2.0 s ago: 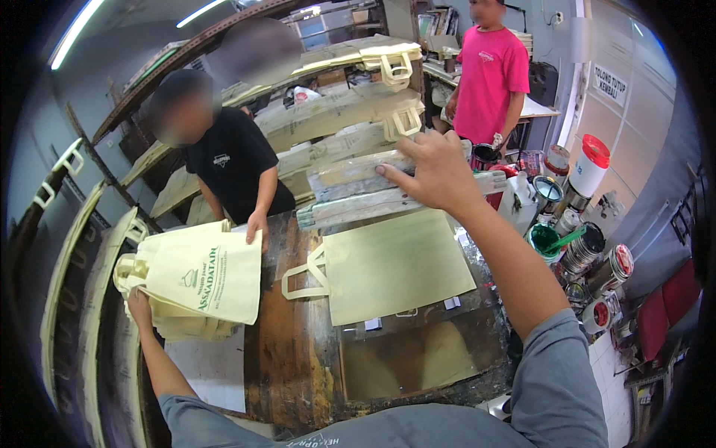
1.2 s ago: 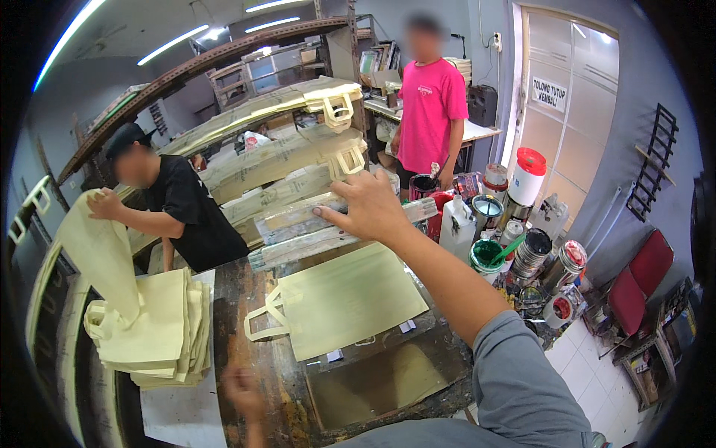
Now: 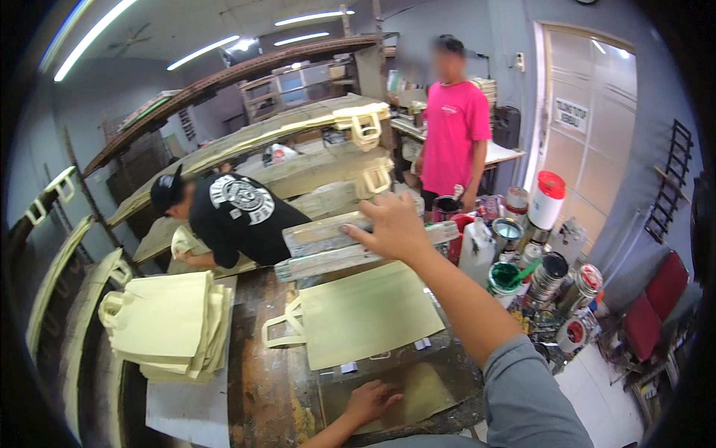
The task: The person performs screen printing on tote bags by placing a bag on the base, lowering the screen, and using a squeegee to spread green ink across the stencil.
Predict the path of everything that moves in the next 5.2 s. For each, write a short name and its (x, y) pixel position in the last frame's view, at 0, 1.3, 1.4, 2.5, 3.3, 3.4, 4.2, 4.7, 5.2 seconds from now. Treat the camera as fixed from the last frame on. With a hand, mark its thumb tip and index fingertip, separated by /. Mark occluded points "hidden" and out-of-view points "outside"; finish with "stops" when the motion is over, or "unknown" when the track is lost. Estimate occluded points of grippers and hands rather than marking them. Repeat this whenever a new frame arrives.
screen printing frame with green mesh: (367, 251) (370, 239) (370, 238) (367, 237) (367, 236) (367, 237) (366, 232) (358, 237) (359, 239)
wooden squeegee: (345, 230) (345, 217) (345, 216) (342, 214) (343, 215) (343, 216) (337, 208) (341, 211) (338, 217)
left hand: (402, 397)/(395, 387) (429, 373)/(407, 343) (429, 373)/(407, 343) (428, 377)/(408, 345) outside outside outside (424, 374)/(405, 340) (429, 377)/(409, 340)
right hand: (347, 230)/(365, 212) (347, 217)/(368, 203) (347, 217)/(368, 202) (346, 214)/(365, 200) (346, 214)/(366, 199) (346, 215)/(365, 197) (346, 209)/(371, 196) (338, 203)/(368, 199) (338, 208)/(366, 201)

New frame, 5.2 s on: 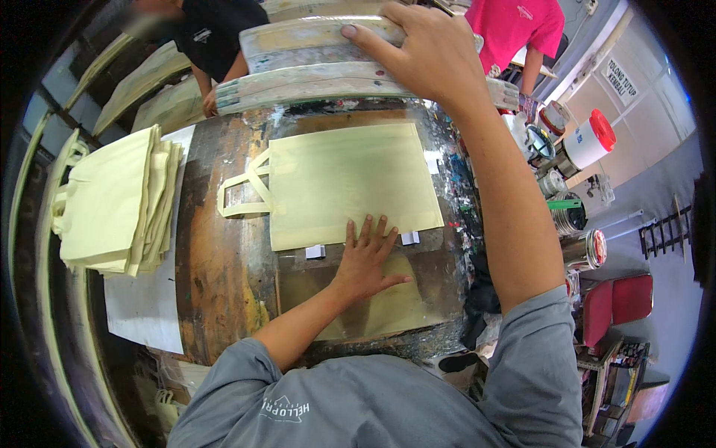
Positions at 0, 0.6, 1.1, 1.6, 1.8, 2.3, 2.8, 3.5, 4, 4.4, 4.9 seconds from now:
screen printing frame with green mesh: (360, 83) (357, 141) (354, 165) (343, 169) (353, 173) (359, 172) stops
wooden squeegee: (341, 40) (355, 149) (370, 186) (388, 177) (381, 180) (368, 217) (350, 145) (349, 104) (350, 125) (356, 178) (358, 231)
cream tote bag: (352, 185) (273, 198) stops
left hand: (407, 279)/(394, 227) (313, 209)/(279, 167) (346, 258)/(294, 218) (348, 255)/(295, 215) (343, 259)/(299, 223) (330, 268)/(287, 229) (328, 278)/(281, 237) (351, 106)/(325, 85) (352, 129)/(322, 126) (355, 187)/(323, 180) (352, 253)/(324, 222)
right hand: (346, 22)/(391, 30) (379, 165)/(396, 133) (415, 202)/(410, 174) (425, 196)/(420, 160) (418, 198)/(421, 167) (400, 233)/(399, 204) (382, 154)/(380, 135) (370, 120)/(367, 95) (373, 138)/(374, 116) (383, 190)/(379, 165) (389, 240)/(390, 221)

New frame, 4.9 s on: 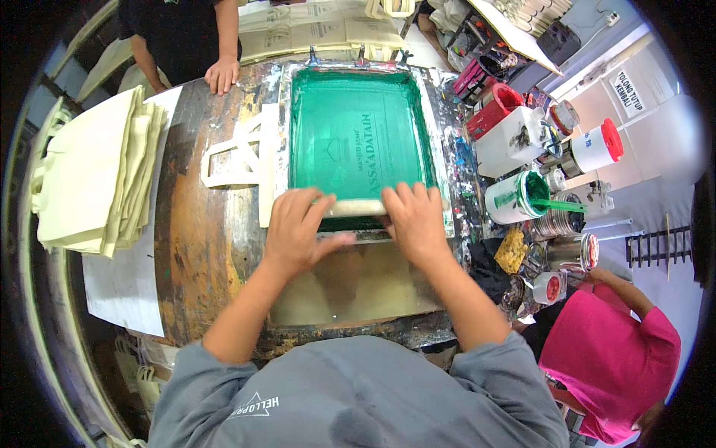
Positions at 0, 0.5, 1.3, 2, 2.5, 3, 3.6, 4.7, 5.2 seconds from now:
screen printing frame with green mesh: (360, 148) (362, 145) (384, 63) (395, 44) (398, 49) (397, 51) (381, 51) (370, 50) (373, 42)
wooden squeegee: (356, 209) (357, 217) (377, 8) outside (381, 6) (378, 8) (382, 2) (381, 0) outside
cream tote bag: (268, 159) (268, 159) (358, 132) (187, 119) (114, 141) (110, 137) (110, 137) (110, 137) hidden
cream tote bag: (87, 166) (87, 166) (87, 166) (87, 166) (87, 166) (87, 166) (87, 166) (318, 153) (349, 156)
left hand: (348, 233)/(320, 198) (293, 253)/(272, 220) (296, 210)/(298, 194) (73, 137)/(70, 125) (71, 205)/(64, 202) (69, 231)/(53, 235) (122, 217)/(92, 213) (367, 239)/(367, 190) (397, 260)/(402, 202)
right hand: (387, 221)/(390, 201) (365, 246)/(396, 215) (384, 2)/(443, 20) outside/(432, 9) (390, 0)/(436, 17) (390, 2)/(439, 21) outside/(457, 7) outside/(406, 9) outside/(424, 5)

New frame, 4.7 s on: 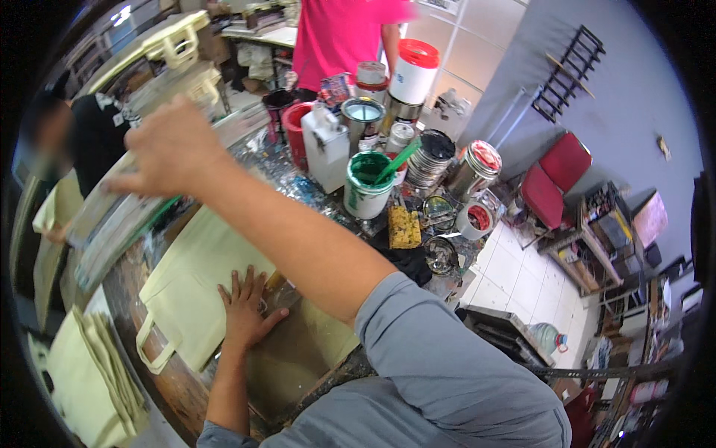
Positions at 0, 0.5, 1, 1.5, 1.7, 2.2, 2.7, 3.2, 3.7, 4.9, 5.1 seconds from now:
screen printing frame with green mesh: (157, 202) (155, 194) (154, 188) (206, 233) (229, 237) (238, 248) (234, 248) (235, 250) (225, 254) stops
wooden squeegee: (129, 174) (107, 172) (151, 217) (195, 254) (224, 270) (218, 251) (236, 278) (193, 205) (186, 199) (209, 229) (227, 257)
cream tote bag: (213, 274) (233, 259) (232, 264) (169, 304) stops
left hand: (287, 312)/(261, 276) (320, 311)/(290, 265) (336, 309)/(292, 267) (186, 320)/(159, 304) (224, 338)/(186, 326) (251, 341)/(201, 333) (259, 347)/(204, 336) (260, 352)/(203, 338) (210, 311)/(162, 285) (204, 236)/(184, 250) (223, 267)/(201, 279)
right hand: (110, 196)/(151, 154) (104, 173)/(156, 142) (103, 155)/(148, 126) (208, 261)/(211, 220) (253, 269)/(228, 245) (258, 252)/(241, 220) (264, 267)/(252, 253) (217, 200)/(199, 182) (206, 193)/(191, 179) (241, 221)/(224, 200) (260, 248)/(245, 228)

